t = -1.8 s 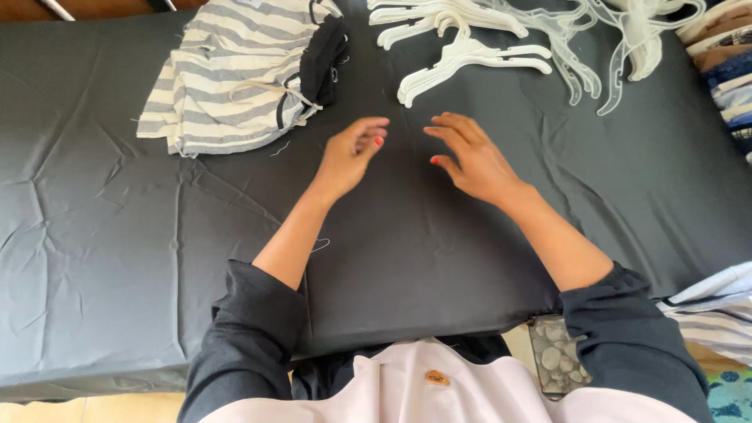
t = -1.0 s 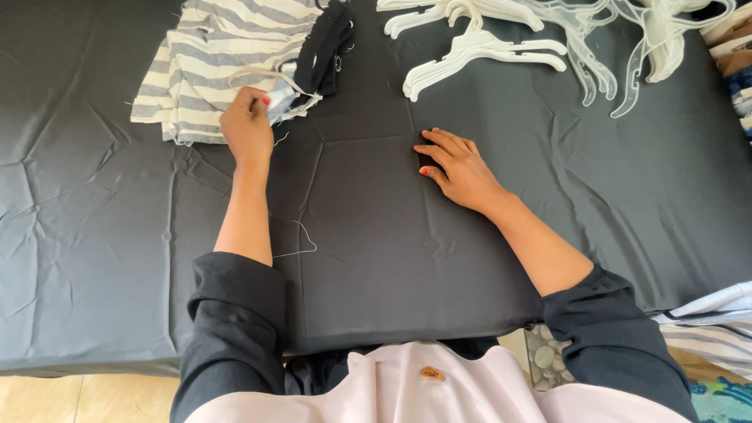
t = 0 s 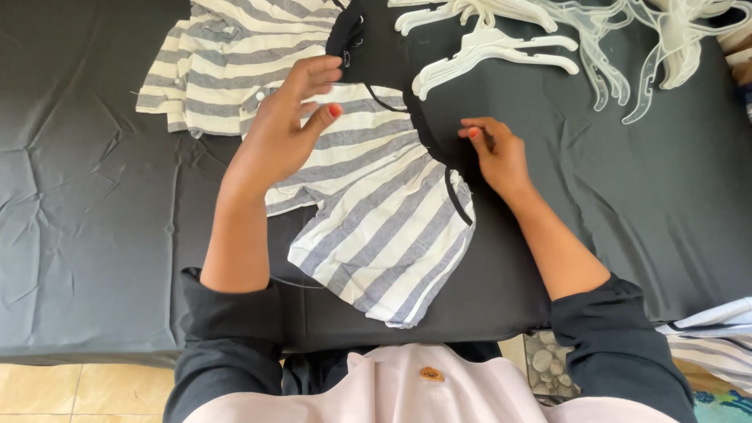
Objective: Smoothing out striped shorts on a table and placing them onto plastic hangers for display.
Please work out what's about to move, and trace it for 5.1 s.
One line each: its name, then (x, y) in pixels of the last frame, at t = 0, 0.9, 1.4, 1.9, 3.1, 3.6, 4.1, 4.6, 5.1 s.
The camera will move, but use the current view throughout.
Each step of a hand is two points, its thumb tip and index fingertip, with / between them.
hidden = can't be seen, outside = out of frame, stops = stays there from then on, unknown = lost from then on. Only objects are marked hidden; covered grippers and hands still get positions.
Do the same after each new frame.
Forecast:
grey and white striped shorts: (364, 188) (358, 193) (386, 196) (434, 191) (434, 182) stops
left hand: (337, 105)/(337, 63) (321, 138)/(340, 113) (332, 146)/(332, 150) (398, 163)/(401, 135) (403, 173)/(417, 144) (349, 255)/(370, 233) (313, 208)/(315, 217) (352, 242)/(352, 250) (260, 180)/(253, 189)
right hand: (473, 128)/(464, 124) (435, 181)/(428, 171) (449, 220)/(454, 212) (464, 161)/(471, 149) (492, 138)/(494, 106) stops

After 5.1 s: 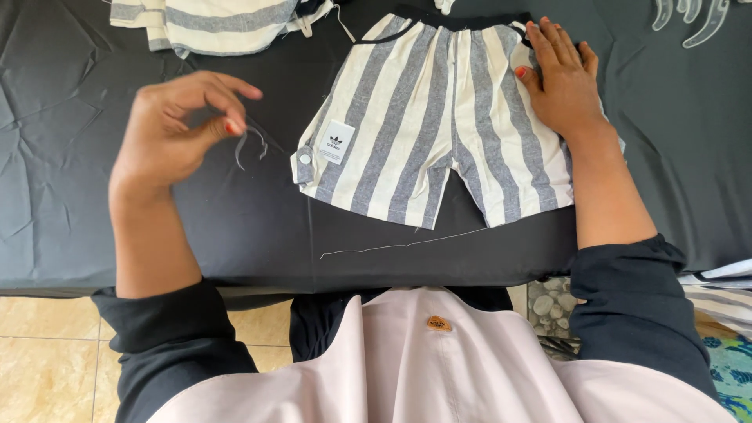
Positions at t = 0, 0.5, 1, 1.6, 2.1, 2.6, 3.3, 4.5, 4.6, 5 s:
long white thread: (403, 246) (403, 246) (403, 246) (403, 246) (403, 246) (403, 246) (396, 210) (179, 81) stops
short crooked white thread: (250, 141) (234, 129) (219, 118) stops
left hand: (248, 117)/(239, 129) (266, 96)/(250, 13) (464, 242)/(456, 208) (459, 300)/(453, 311) (289, 62)/(316, 50) (380, 200)/(408, 162) (390, 155)/(379, 161) (278, 81)/outside (290, 62)/(254, 8) (357, 57)/outside

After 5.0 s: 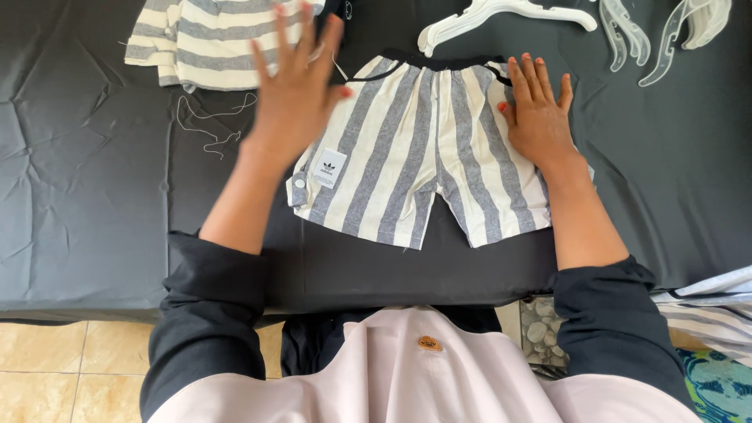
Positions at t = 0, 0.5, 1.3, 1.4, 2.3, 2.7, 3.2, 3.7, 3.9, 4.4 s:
left hand: (352, 89)/(335, 17) (424, 148)/(423, 104) (457, 130)/(450, 86) stops
right hand: (507, 102)/(514, 62) (476, 131)/(475, 98) (461, 64)/(456, 69) (468, 68)/(458, 69) (479, 38)/(476, 44) (457, 65)/(450, 64) (451, 58)/(456, 53) (492, 25)/(490, 35) (515, 12)/(502, 26) (502, 111)/(509, 67)

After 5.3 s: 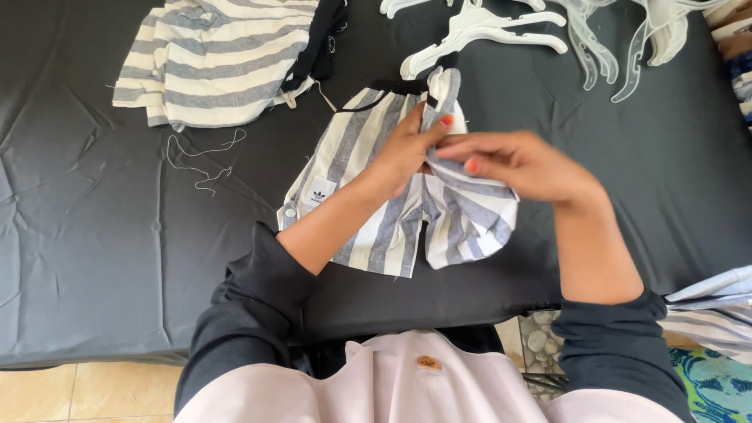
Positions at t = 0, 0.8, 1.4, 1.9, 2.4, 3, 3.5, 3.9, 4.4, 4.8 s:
grey and white striped shorts: (411, 176) (434, 124) (428, 163) stops
left hand: (450, 115)/(443, 105) (307, 122)/(295, 136) (350, 104)/(333, 40) (409, 186)/(412, 148) (363, 166)/(352, 123) (412, 237)/(423, 187) (396, 243)/(402, 181) (404, 210)/(402, 202) (393, 202)/(390, 202) (323, 138)/(317, 151)
right hand: (469, 159)/(450, 152) (560, 83)/(557, 59) (538, 107)/(562, 67) (438, 161)/(435, 127) (467, 142)/(456, 120) (443, 197)/(436, 159) (436, 222)/(429, 178) (439, 212)/(432, 180) stops

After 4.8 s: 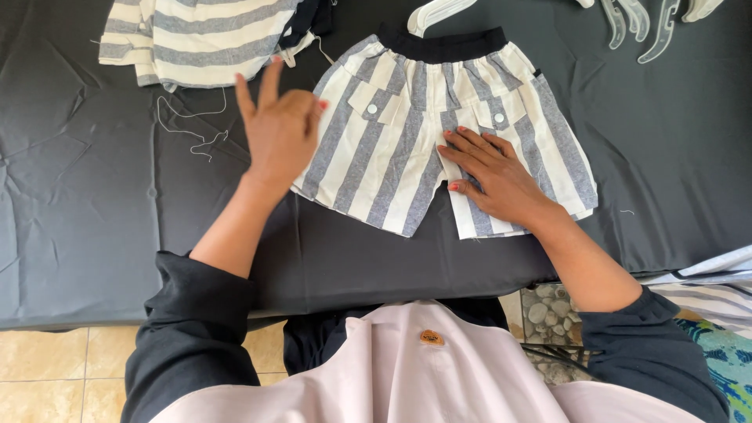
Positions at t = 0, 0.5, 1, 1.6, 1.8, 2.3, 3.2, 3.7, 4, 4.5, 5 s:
small white thread scrap: hidden hidden hidden hidden hidden hidden (589, 144) (352, 93) (271, 136) stops
left hand: (321, 101)/(316, 116) (431, 187)/(450, 144) (438, 209)/(453, 159) (433, 206)/(457, 170) (433, 207)/(456, 170) (433, 207)/(455, 170) (433, 208)/(455, 171) (442, 215)/(454, 175) (443, 215)/(454, 174) (442, 217)/(457, 174) (438, 223)/(457, 180)
right hand: (453, 182)/(441, 147) (485, 154)/(473, 118) (531, 164)/(537, 121) (561, 180)/(565, 179) (598, 171)/(587, 172) (579, 164)/(567, 166) (587, 140)/(587, 146) (353, 94)/(360, 94) (370, 67)/(360, 20) (476, 137)/(468, 108) (559, 108)/(569, 101)

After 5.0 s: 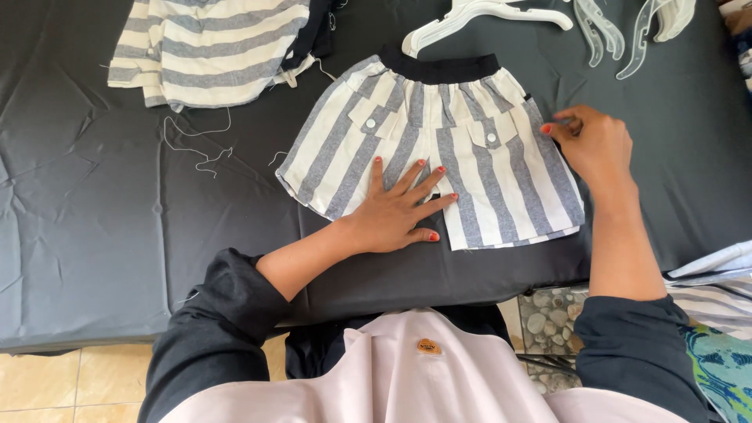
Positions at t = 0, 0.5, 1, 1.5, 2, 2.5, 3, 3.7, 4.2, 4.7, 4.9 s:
grey and white striped shorts: (432, 149) (432, 149) (432, 149) (432, 149) (432, 149) (434, 152) (434, 143) (414, 144) (389, 148) (381, 149) (381, 149)
small white thread scrap: hidden hidden (533, 99) (560, 66) (560, 98) stops
left hand: (436, 237)/(454, 196) (399, 183)/(403, 132) (395, 197)/(400, 150) (392, 198)/(399, 151) (392, 198)/(399, 151) (385, 170)/(395, 135) (403, 174)/(423, 154) (318, 88)/(343, 94) (347, 144)/(351, 98) (318, 125)/(324, 87) (397, 178)/(386, 120)
right hand: (548, 126)/(557, 120) (534, 144)/(557, 146) (543, 97)/(541, 98) (580, 70)/(568, 66) (656, 41)/(618, 47) (532, 145)/(559, 155) (541, 106)/(549, 119) (455, 81)/(460, 73) (419, 143)/(386, 141) (441, 157)/(422, 123) (408, 151)/(397, 105)

